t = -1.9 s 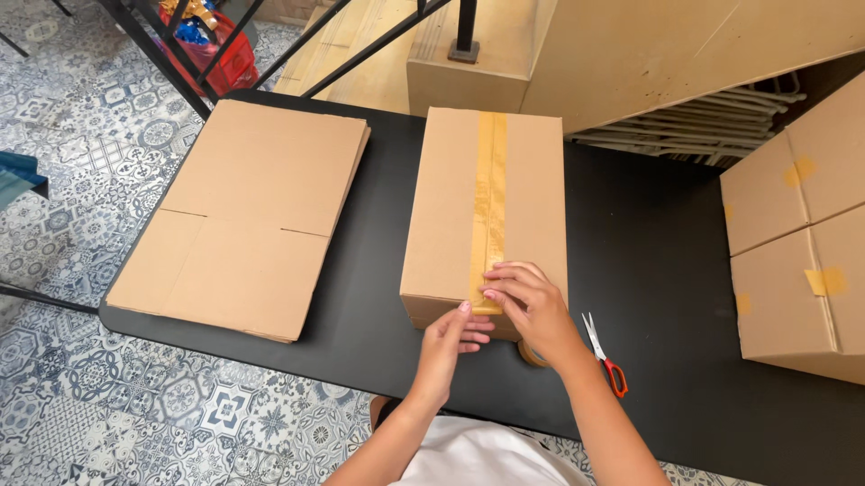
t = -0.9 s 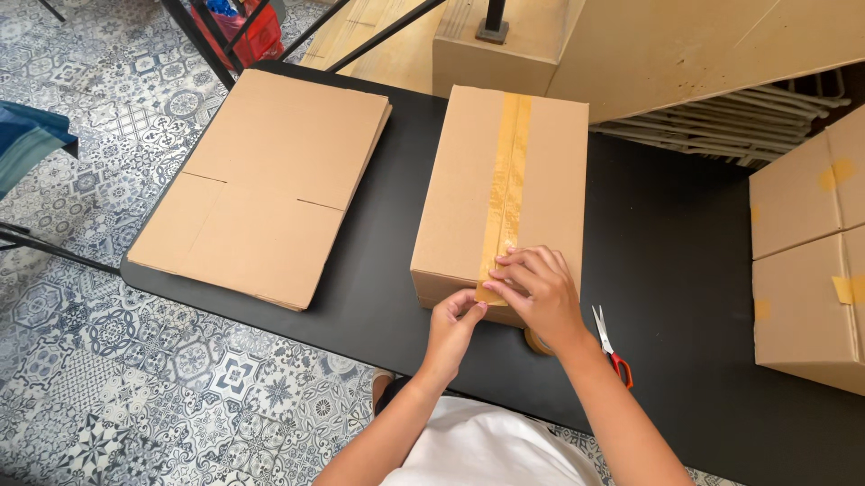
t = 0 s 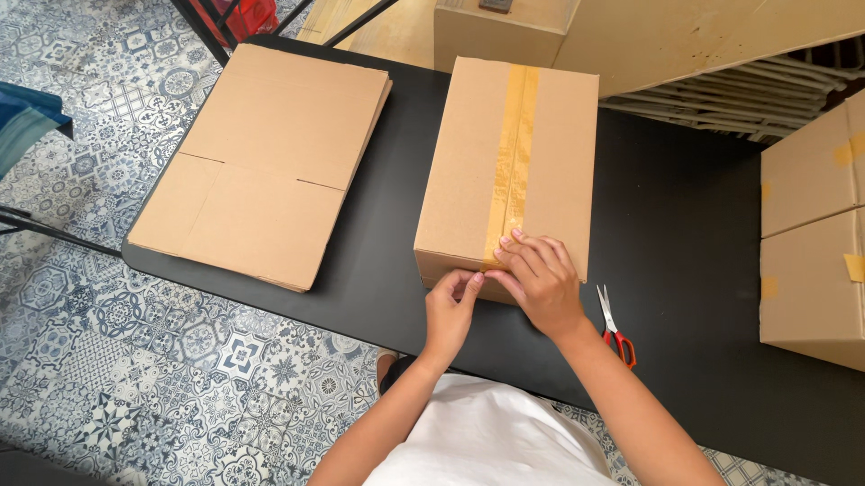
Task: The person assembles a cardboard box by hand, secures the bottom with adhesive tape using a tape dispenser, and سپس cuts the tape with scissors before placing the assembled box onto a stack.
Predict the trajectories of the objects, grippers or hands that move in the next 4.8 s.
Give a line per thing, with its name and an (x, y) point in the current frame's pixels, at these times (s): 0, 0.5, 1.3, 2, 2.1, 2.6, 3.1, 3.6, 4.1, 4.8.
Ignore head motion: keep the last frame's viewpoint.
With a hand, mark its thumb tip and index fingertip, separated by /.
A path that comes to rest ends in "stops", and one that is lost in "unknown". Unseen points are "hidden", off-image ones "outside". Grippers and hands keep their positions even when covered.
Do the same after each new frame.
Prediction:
brown cardboard box: (511, 175) (511, 175) (510, 167) (525, 145) (511, 167) (484, 190) (471, 205) (483, 211) (471, 210) (469, 217)
left hand: (481, 273)/(485, 281) (494, 265)/(495, 237) (429, 148)/(449, 180) (417, 83)/(437, 79) (413, 86)/(432, 70) (401, 168)/(417, 135) (372, 181)/(395, 155) (410, 309)/(406, 268) (375, 282)/(361, 222) (402, 243)/(385, 210)
right hand: (488, 269)/(497, 255) (505, 267)/(500, 247) (600, 176)/(561, 199) (611, 201)/(586, 198) (610, 211)/(585, 206) (589, 204)/(571, 189) (584, 218)/(581, 193) (556, 234)/(575, 195) (592, 256)/(582, 256) (580, 262)/(588, 268)

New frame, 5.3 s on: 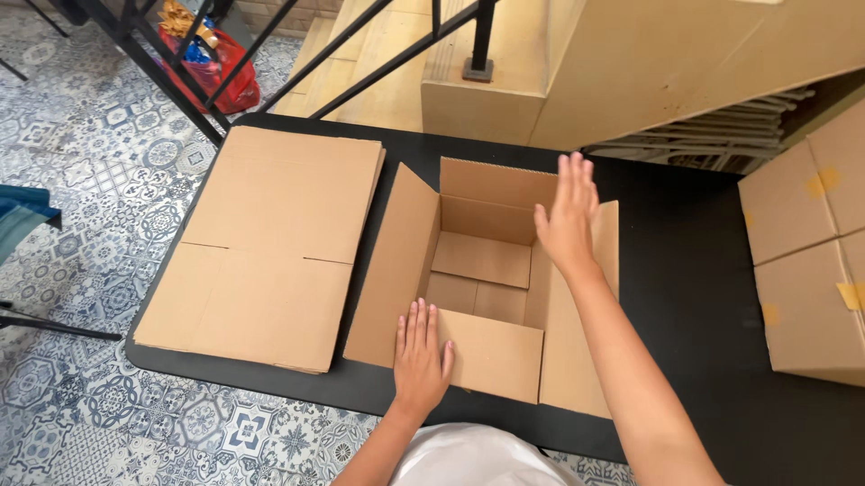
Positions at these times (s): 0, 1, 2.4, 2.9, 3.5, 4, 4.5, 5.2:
roll of brown packing tape: (586, 372) (586, 372) (586, 372) (586, 372) (586, 372) (591, 358) (489, 266) (502, 192)
left hand: (448, 341)/(433, 307) (412, 355)/(404, 320) (457, 375)/(459, 338) (482, 384)/(484, 334) (495, 389)/(507, 345) (493, 387)/(504, 342) (493, 384)/(505, 340) (477, 300)/(474, 327)
right hand: (541, 206)/(564, 159) (491, 257)/(489, 238) (494, 343)/(514, 302) (495, 342)/(514, 301) (600, 368)/(628, 394) (611, 353)/(631, 373) (494, 280)/(525, 268) (488, 247)/(508, 237)

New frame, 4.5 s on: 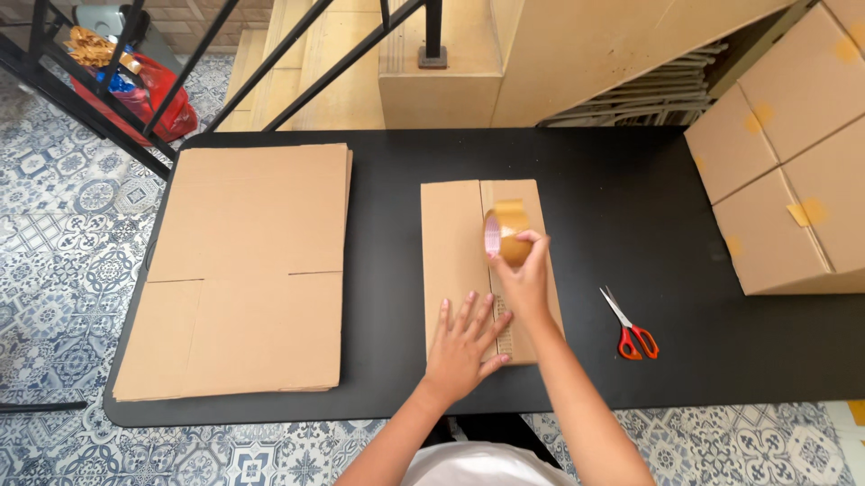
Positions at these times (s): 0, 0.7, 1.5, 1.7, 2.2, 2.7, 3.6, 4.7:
roll of brown packing tape: (508, 232) (496, 187) (499, 171) (499, 175) (504, 181) (504, 180) (504, 183) (503, 196)
left hand: (511, 358)/(513, 313) (480, 279)/(481, 306) (490, 185)/(488, 187) (488, 179)/(484, 181) (486, 166)/(476, 173) (489, 171)/(478, 177) (486, 182)/(476, 187) (459, 227)/(457, 197)
right hand: (492, 257)/(520, 239) (480, 225)/(497, 212) (462, 220)/(505, 192) (472, 228)/(511, 200) (481, 226)/(511, 205) stops

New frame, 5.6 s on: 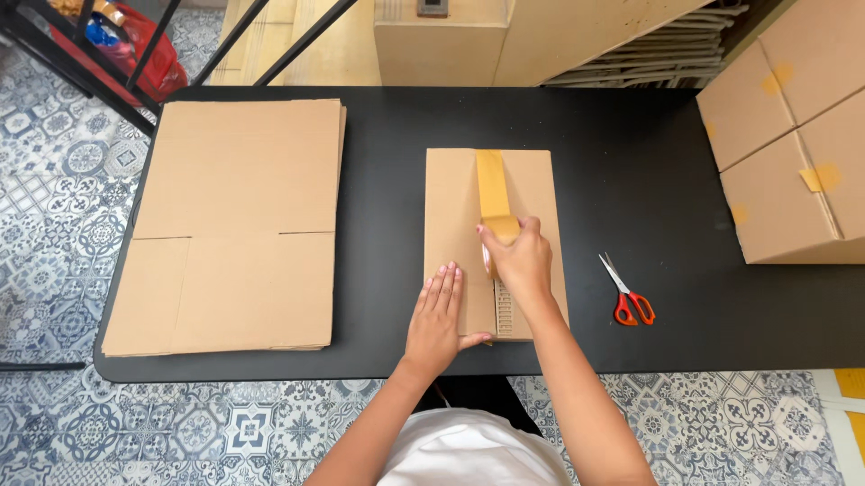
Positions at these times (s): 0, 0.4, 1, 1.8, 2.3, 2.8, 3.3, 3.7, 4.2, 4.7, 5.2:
roll of brown packing tape: (500, 240) (514, 323) (511, 348) (508, 372) (506, 374) (503, 377) (503, 376) (503, 376) (503, 376) (506, 377) (508, 369)
left hand: (493, 339)/(460, 272) (494, 334)/(460, 269) (492, 339)/(462, 268) (492, 346)/(463, 269) (491, 347)/(465, 268) (490, 344)/(466, 269) (489, 344)/(466, 268) (490, 343)/(467, 268) (491, 343)/(469, 267) (523, 328)/(523, 283) (544, 180)/(533, 146)
right hand: (481, 229)/(516, 224) (494, 322)/(530, 299) (500, 348)/(514, 331) (511, 359)/(515, 344) (506, 365)/(512, 349) (503, 366)/(512, 348) (503, 368)/(512, 351) (502, 367)/(511, 350) (502, 366)/(509, 351) (505, 364)/(510, 353) (511, 362)/(516, 349)

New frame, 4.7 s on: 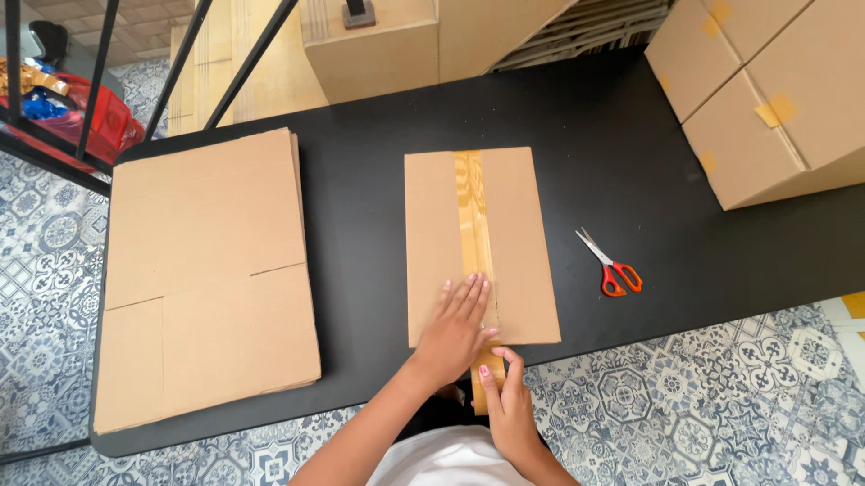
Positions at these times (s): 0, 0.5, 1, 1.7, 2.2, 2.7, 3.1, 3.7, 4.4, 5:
roll of brown packing tape: (489, 383) (492, 374) (495, 361) (500, 361) (501, 356) (498, 356) (500, 355) (502, 357) (502, 356) (574, 366)
red-handled scissors: (610, 265) (610, 265) (610, 265) (603, 264) (597, 267) (593, 266) (586, 316) (548, 319) (543, 313) (607, 326)
left hand: (498, 330)/(489, 284) (496, 173)/(480, 141) (507, 299)/(510, 256) (505, 350)/(508, 350) (507, 341)/(507, 349) (501, 342)/(500, 346) (504, 346)/(500, 346) (504, 349)/(501, 348) (508, 352)/(472, 337) (587, 357)/(574, 346)
right hand: (485, 371)/(491, 357) (493, 367)/(497, 351) (497, 349)/(499, 337) (619, 286)/(617, 279) (611, 283)/(622, 272) (605, 285)/(615, 278) (632, 343)/(617, 318) (579, 349)/(571, 326) (573, 335)/(561, 321) (635, 347)/(628, 333)

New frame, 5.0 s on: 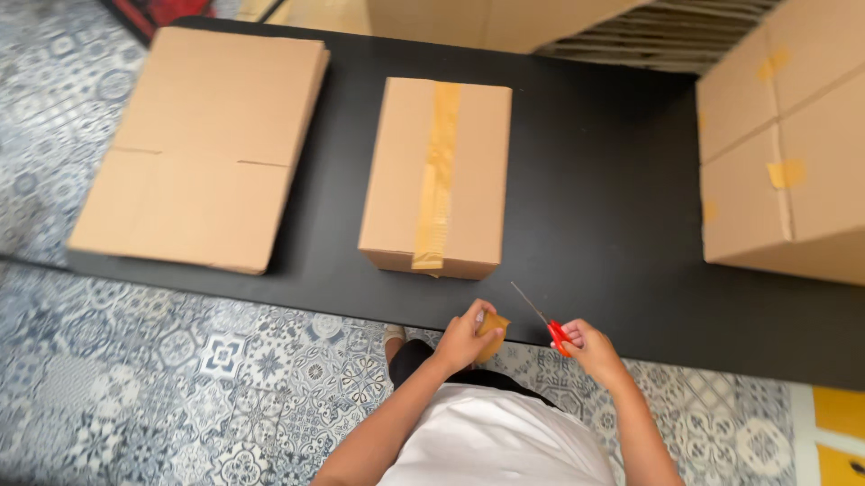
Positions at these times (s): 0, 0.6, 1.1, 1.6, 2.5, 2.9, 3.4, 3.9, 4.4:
brown cardboard box: (438, 175) (438, 175) (438, 175) (438, 175) (438, 175) (438, 175) (438, 175) (433, 169) (392, 171)
roll of brown packing tape: (489, 335) (536, 273) stops
red-handled scissors: (549, 324) (589, 299) (587, 283) (586, 291) stops
left hand: (501, 329)/(494, 317) (556, 299)/(562, 282) (549, 292)/(562, 275) (484, 296)/(486, 301) (423, 264)/(428, 272) (432, 315)/(430, 321) (375, 284)/(379, 282) (346, 219)/(344, 212) (272, 151)/(288, 146)
right hand: (560, 346)/(561, 332) (582, 317)/(599, 317) (580, 296)/(598, 287) (444, 228)/(454, 191) (405, 261)/(412, 200) (403, 264)/(407, 205) (406, 264)/(402, 214) (447, 251)/(482, 198) (403, 267)/(402, 260)

